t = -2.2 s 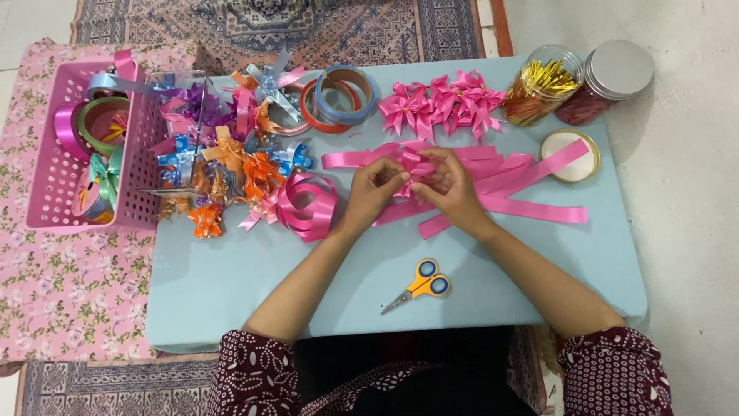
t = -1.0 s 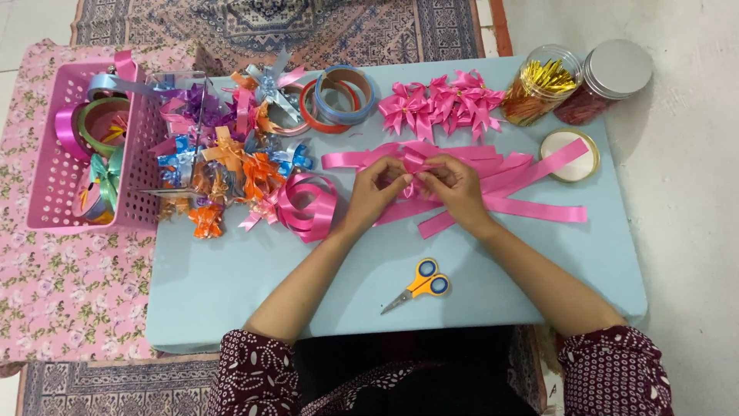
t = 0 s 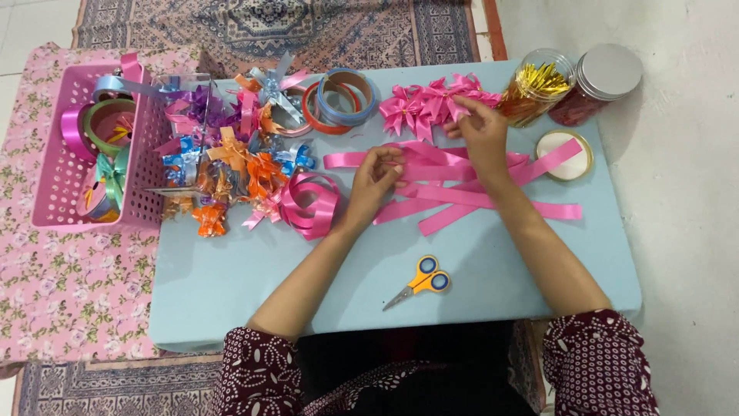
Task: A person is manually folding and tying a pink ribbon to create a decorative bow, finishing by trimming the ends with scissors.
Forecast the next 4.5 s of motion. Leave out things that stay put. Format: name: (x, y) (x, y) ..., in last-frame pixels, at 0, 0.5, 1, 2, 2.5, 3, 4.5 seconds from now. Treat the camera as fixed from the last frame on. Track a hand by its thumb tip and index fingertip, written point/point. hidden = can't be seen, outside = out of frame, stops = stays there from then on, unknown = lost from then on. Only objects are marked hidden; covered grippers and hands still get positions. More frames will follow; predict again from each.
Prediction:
pink ribbon strip: (436, 172) (436, 172) (423, 169) (402, 160) (394, 158) (420, 157) (408, 161)
left hand: (402, 167)/(400, 150) (409, 179)/(415, 170) (408, 187)/(416, 164) (372, 152)/(370, 127) (360, 146)/(348, 124) (380, 148)/(375, 155) (366, 147)/(370, 147)
right hand: (460, 118)/(454, 97) (445, 145)/(448, 145) (429, 173)/(431, 173) (425, 176)/(429, 178) (430, 175)/(436, 175) (480, 141)/(484, 142) (444, 160)/(439, 158)

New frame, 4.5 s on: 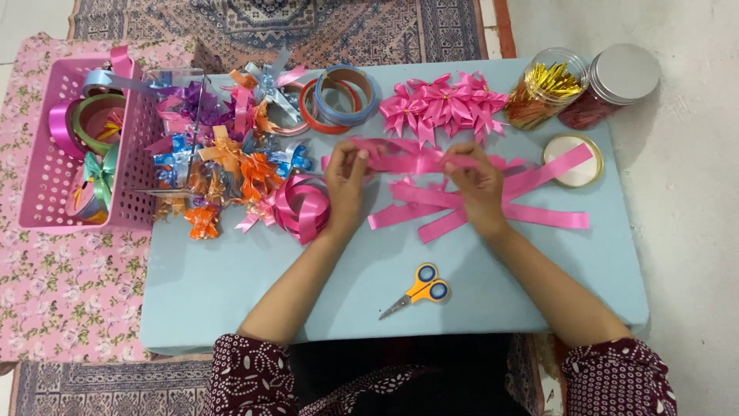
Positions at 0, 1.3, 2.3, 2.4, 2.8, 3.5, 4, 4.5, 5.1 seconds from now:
pink ribbon strip: (410, 164) (417, 157) (416, 182) (417, 184) (414, 195) (408, 198) (408, 211) (425, 192) (415, 196)
left hand: (366, 149)/(371, 148) (351, 145)/(351, 142) (406, 180)/(408, 178) (407, 177)/(411, 175) (408, 178)/(406, 176) (411, 177)/(410, 167) (412, 179)/(414, 181) (414, 205)/(420, 159) (401, 179)/(397, 173)
right hand: (448, 163)/(442, 161) (471, 151)/(474, 142) (421, 188)/(428, 175) (422, 187)/(424, 177) (422, 190)/(419, 181) (417, 196)/(416, 184) (415, 203)/(413, 190) (425, 181)/(435, 162) (422, 189)/(427, 180)

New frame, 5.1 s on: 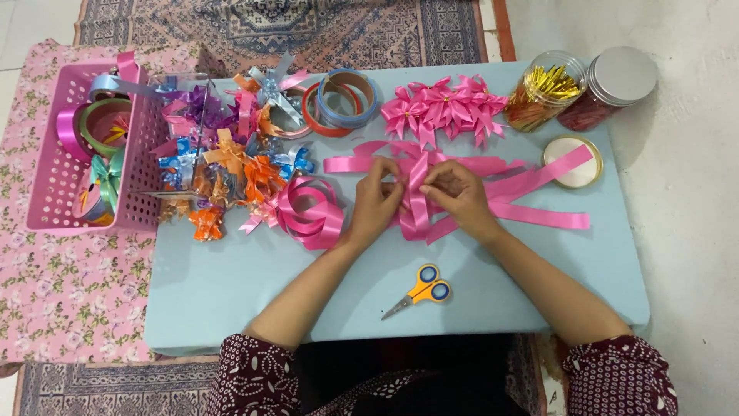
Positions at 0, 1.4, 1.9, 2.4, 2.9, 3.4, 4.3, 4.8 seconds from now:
pink ribbon strip: (415, 198) (406, 220) (404, 211) (404, 212) (404, 212) (404, 212) (396, 214) (396, 215)
left hand: (401, 181)/(396, 175) (420, 195)/(414, 161) (419, 188)/(415, 182) (417, 185)/(415, 182) (416, 186)/(416, 184) (416, 186)/(416, 182) (410, 191)/(412, 187) (414, 194)/(416, 192)
right hand: (421, 191)/(426, 181) (422, 186)/(418, 170) (421, 182)/(426, 160) (422, 181)/(429, 160) (424, 181)/(428, 165) (424, 181)/(428, 166) (428, 186)/(423, 177) (425, 191)/(421, 186)

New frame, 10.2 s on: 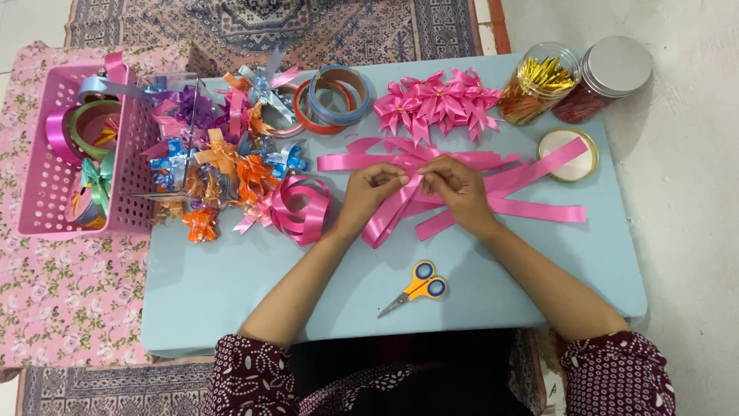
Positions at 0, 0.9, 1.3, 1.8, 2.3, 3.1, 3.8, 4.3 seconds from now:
pink ribbon strip: (393, 208) (398, 213) (398, 214) (400, 210) (396, 217) (392, 225) stops
left hand: (407, 182)/(407, 174) (414, 189)/(411, 185) (413, 189)/(413, 182) (404, 194)/(412, 186) (421, 192)/(415, 182) (415, 184)/(417, 183) stops
right hand: (427, 174)/(419, 169) (421, 178)/(416, 173) (421, 179)/(419, 173) (427, 171)/(433, 158) (420, 178)/(426, 169) (419, 189)/(422, 167) stops

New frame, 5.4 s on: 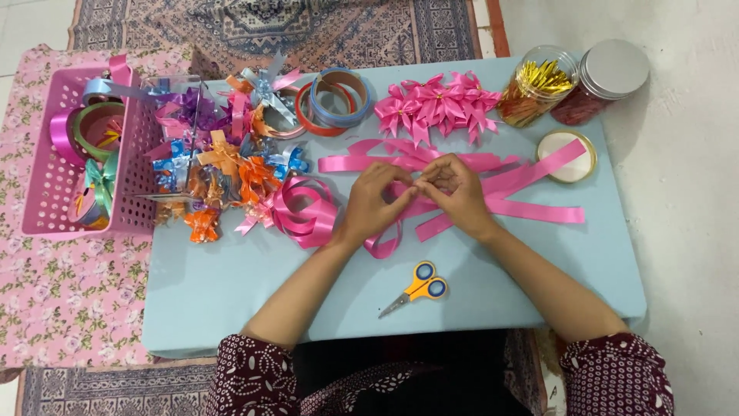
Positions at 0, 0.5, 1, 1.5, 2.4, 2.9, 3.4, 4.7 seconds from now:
yellow-handled scissors: (417, 289) (417, 289) (417, 289) (417, 289) (417, 289) (417, 289) (401, 301) (419, 188)
left hand: (418, 190)/(410, 184) (413, 194)/(413, 187) (410, 192)/(410, 177) (411, 191)/(413, 186) (411, 191)/(414, 186) (410, 187)/(411, 183) (406, 180)/(404, 177) (400, 169)/(398, 168)
right hand: (419, 183)/(425, 171) (423, 181)/(432, 168) (423, 181)/(429, 154) (419, 183)/(428, 162) (418, 185)/(426, 166) (429, 180)/(434, 164) (415, 286)/(401, 285) (424, 212)/(420, 184)

